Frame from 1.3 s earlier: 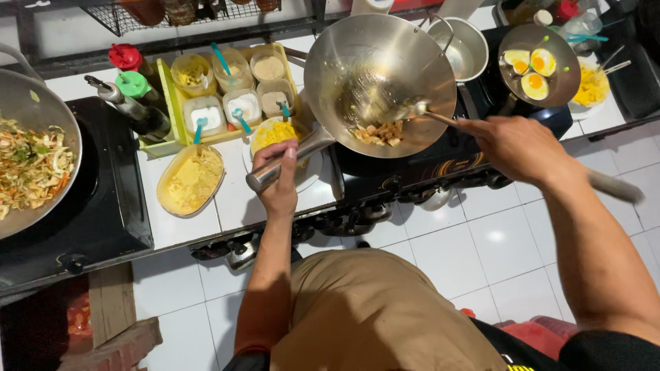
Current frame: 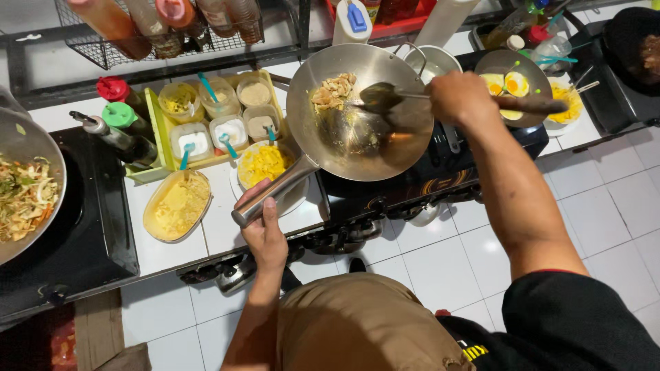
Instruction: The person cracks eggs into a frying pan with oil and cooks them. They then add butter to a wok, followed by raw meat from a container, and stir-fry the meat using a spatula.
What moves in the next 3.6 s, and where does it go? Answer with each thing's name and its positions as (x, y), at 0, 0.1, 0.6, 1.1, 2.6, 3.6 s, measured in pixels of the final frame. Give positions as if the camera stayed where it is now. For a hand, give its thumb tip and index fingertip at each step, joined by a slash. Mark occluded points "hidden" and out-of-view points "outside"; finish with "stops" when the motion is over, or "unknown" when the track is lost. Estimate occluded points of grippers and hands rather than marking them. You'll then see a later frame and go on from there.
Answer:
steel wok with metal handle: (359, 111) (357, 113) (356, 115) (363, 110) (351, 112) (316, 113)
long metal spatula with wooden handle: (462, 100) (469, 71) (418, 76) (453, 141) (460, 109) (278, 207)
meat pieces: (332, 93) (331, 95) (345, 148) (355, 130) (339, 140) (339, 140)
left hand: (271, 200)/(257, 186) (270, 201)/(257, 188) (274, 199)/(259, 186) (274, 201)/(248, 185) (266, 180)/(261, 172) (198, 235)/(197, 237)
right hand: (441, 100)/(434, 97) (442, 76)/(438, 74) (404, 87)/(391, 85) (446, 140)/(425, 130) (461, 133)/(450, 117) (312, 235)/(288, 208)

